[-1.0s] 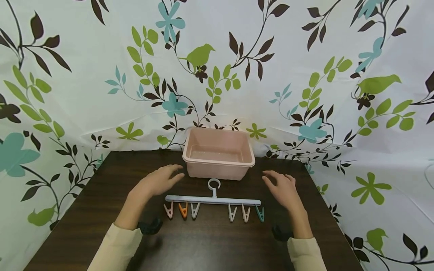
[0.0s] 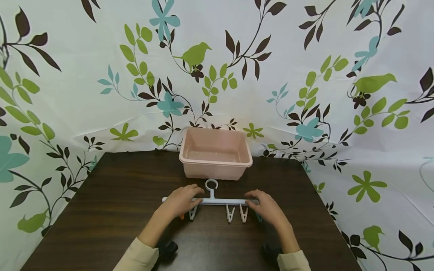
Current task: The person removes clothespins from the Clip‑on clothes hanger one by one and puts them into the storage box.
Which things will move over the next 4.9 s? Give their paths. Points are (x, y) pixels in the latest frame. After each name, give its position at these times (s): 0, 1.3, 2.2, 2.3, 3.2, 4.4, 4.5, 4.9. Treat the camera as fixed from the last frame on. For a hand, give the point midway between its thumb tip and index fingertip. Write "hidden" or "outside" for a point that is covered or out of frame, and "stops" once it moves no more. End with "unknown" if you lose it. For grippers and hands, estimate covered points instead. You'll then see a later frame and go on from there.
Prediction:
light blue clip-on hanger: (212, 201) (211, 202) (211, 203) (210, 202) (209, 199) (209, 188) (208, 187) (207, 181)
beige clothespin: (243, 214) (244, 215) (244, 216) (244, 216) (242, 211) (238, 196) (238, 194) (240, 186)
white clothespin: (230, 214) (230, 215) (230, 216) (230, 216) (228, 211) (225, 196) (225, 195) (225, 188)
left hand: (201, 200) (202, 206) (200, 207) (199, 207) (199, 205) (198, 193) (197, 191) (196, 186)
right hand: (244, 203) (242, 207) (242, 208) (242, 208) (242, 204) (243, 193) (244, 190) (253, 176)

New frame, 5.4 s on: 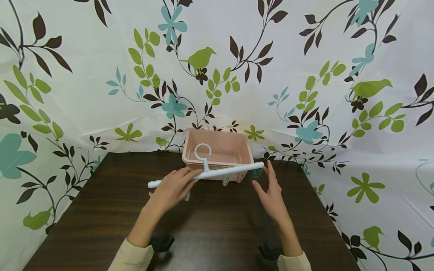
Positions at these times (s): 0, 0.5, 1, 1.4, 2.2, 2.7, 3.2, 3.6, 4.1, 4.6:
light blue clip-on hanger: (207, 174) (204, 170) (199, 169) (197, 166) (195, 165) (195, 165) (195, 166) (195, 166) (192, 166) (190, 165)
teal clothespin: (257, 173) (255, 170) (253, 169) (253, 166) (254, 162) stops
beige clothespin: (241, 177) (239, 173) (235, 169) (234, 167) (232, 165) (231, 165) (233, 166) (233, 166) (231, 166) (229, 166)
white clothespin: (226, 180) (224, 175) (220, 172) (218, 171) (217, 169) (216, 169) (217, 169) (218, 170) (215, 169) (213, 168)
left hand: (197, 178) (193, 175) (189, 173) (186, 172) (184, 171) (183, 171) (184, 172) (183, 173) (180, 172) (179, 170)
right hand: (260, 172) (250, 172) (247, 174) (248, 173) (251, 167) (255, 166) stops

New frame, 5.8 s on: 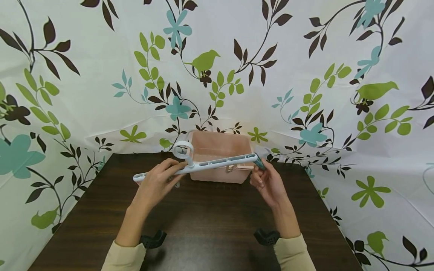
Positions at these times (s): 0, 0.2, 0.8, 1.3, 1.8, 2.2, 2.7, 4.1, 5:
light blue clip-on hanger: (194, 166) (194, 167) (193, 166) (192, 166) (191, 165) (190, 166) (189, 165) (187, 165) (185, 163)
teal clothespin: (259, 163) (259, 164) (259, 162) (261, 158) (254, 150) (245, 144) (236, 142) hidden hidden
left hand: (182, 172) (182, 173) (180, 173) (179, 172) (178, 172) (178, 172) (178, 171) (175, 170) (174, 170)
right hand: (259, 167) (259, 167) (258, 165) (260, 158) (255, 153) (247, 149) (236, 145) (231, 147) (227, 148)

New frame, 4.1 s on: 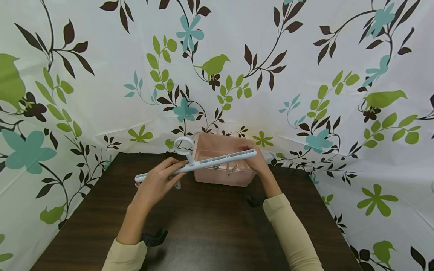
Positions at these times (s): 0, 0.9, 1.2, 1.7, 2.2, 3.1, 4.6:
beige clothespin: (231, 170) (229, 169) (229, 168) (228, 167) (228, 166) (228, 163) (231, 160)
right hand: (237, 150) (233, 150) (235, 153) (234, 159) (226, 168) (226, 168) (230, 159)

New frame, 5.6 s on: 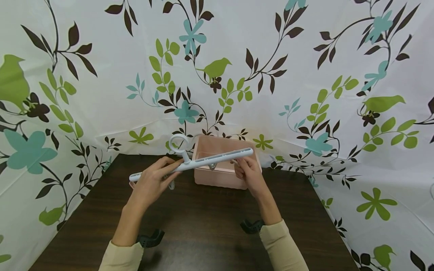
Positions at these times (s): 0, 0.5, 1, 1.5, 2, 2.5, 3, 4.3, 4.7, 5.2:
beige clothespin: (235, 161) (235, 162) (235, 162) (236, 163) (236, 164) (238, 162) (243, 157) (236, 144) (235, 144) hidden
right hand: (233, 161) (232, 160) (233, 160) (233, 161) (233, 163) (234, 162) (240, 153) (236, 145) (232, 145) (237, 145)

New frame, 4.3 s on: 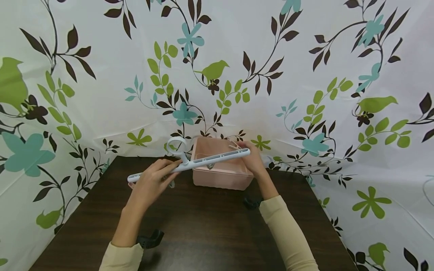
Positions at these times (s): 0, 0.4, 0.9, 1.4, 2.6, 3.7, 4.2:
right hand: (234, 146) (230, 146) (235, 146) (233, 145) (209, 166) (205, 171) (207, 171)

